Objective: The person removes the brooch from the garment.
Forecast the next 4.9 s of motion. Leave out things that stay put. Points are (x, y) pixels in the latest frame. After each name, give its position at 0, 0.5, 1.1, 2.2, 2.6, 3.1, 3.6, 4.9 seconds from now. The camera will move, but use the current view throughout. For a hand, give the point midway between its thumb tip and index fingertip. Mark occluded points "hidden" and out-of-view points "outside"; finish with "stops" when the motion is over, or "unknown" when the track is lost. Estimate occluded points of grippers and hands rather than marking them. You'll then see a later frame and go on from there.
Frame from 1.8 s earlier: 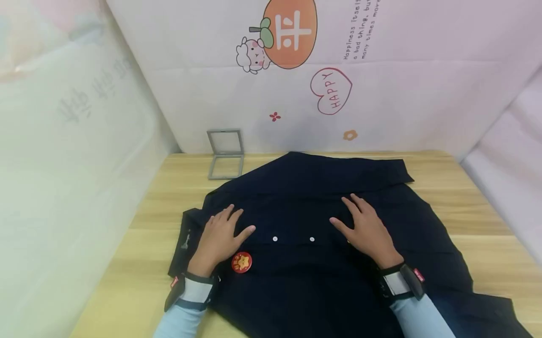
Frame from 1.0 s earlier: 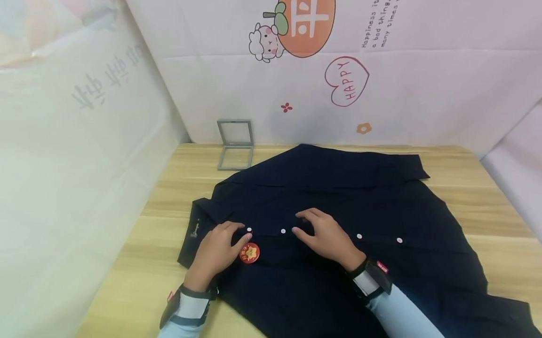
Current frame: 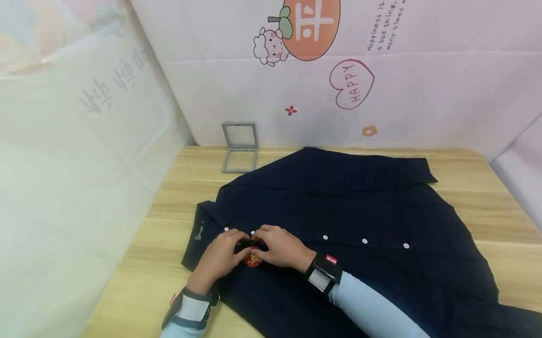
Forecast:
right hand: (257, 248) (255, 258) (256, 259) stops

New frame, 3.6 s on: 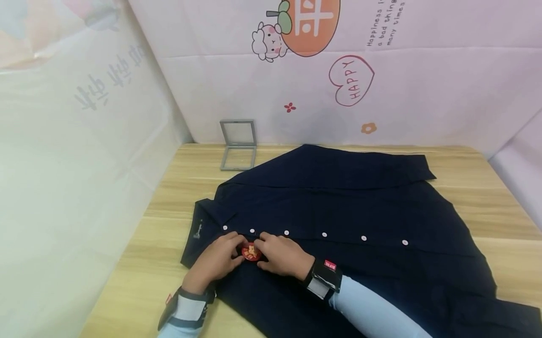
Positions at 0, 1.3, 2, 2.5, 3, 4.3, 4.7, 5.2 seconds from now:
right hand: (261, 258) (259, 257) (252, 251) stops

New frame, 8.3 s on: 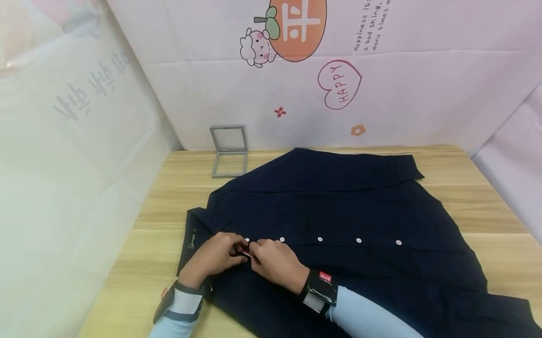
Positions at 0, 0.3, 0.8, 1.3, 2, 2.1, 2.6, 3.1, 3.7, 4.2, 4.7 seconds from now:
round red brooch with yellow star: (248, 253) (250, 254) (251, 252) (254, 252) (274, 243) (278, 242) (293, 235) (304, 218) (308, 210) (309, 210) (314, 203)
left hand: (252, 253) (253, 254) (252, 254) (252, 255) (268, 247) (271, 246) (284, 241) (296, 220) (306, 207) (307, 208) (312, 202)
right hand: (259, 259) (262, 258) (264, 257) (265, 256) (284, 244) (287, 242) (303, 234) (313, 216) (318, 208) (318, 207) (325, 199)

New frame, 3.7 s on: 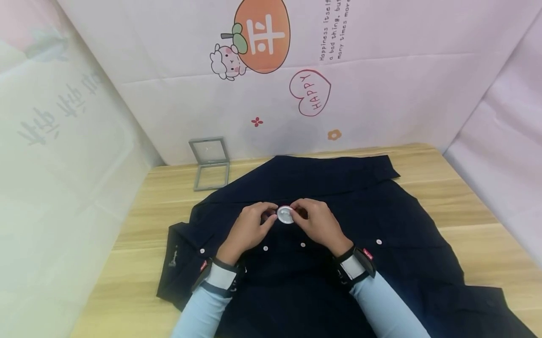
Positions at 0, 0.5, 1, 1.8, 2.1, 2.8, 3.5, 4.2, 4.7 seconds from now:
round red brooch with yellow star: (285, 215) (286, 216) (289, 208) (291, 194) (291, 192) (294, 196) stops
left hand: (283, 213) (284, 213) (287, 207) (287, 195) (286, 193) (289, 196) stops
right hand: (295, 212) (294, 212) (299, 203) (301, 194) (298, 194) (295, 196) stops

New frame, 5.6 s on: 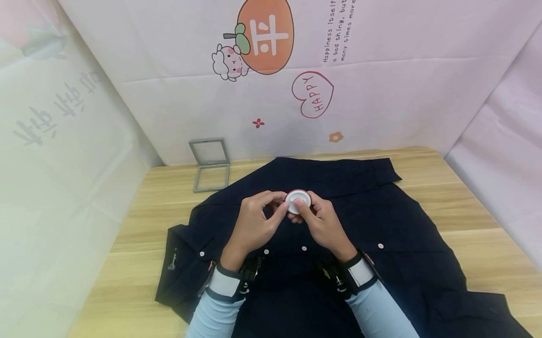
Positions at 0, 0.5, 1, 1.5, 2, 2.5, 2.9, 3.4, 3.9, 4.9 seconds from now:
round red brooch with yellow star: (298, 202) (298, 202) (299, 202) (300, 202) (299, 201) (299, 202) (300, 201) (299, 207) (303, 218) (305, 232)
left hand: (294, 202) (294, 202) (295, 203) (295, 203) (295, 202) (295, 202) (296, 203) (296, 207) (302, 220) (304, 236)

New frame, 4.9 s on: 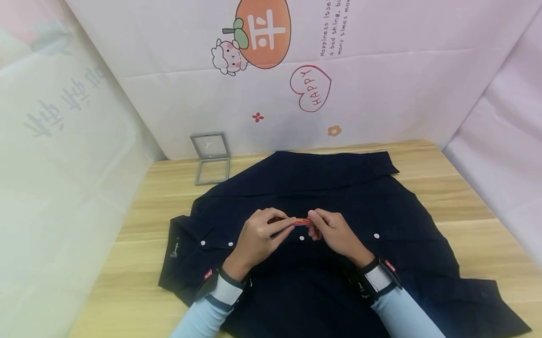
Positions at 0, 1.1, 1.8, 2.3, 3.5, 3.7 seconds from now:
round red brooch with yellow star: (302, 222) (302, 223) (293, 218) (289, 217) (228, 184) (222, 177)
left hand: (300, 225) (300, 227) (293, 221) (289, 220) (229, 187) (223, 180)
right hand: (315, 221) (315, 222) (308, 215) (305, 218) (259, 205) (251, 202)

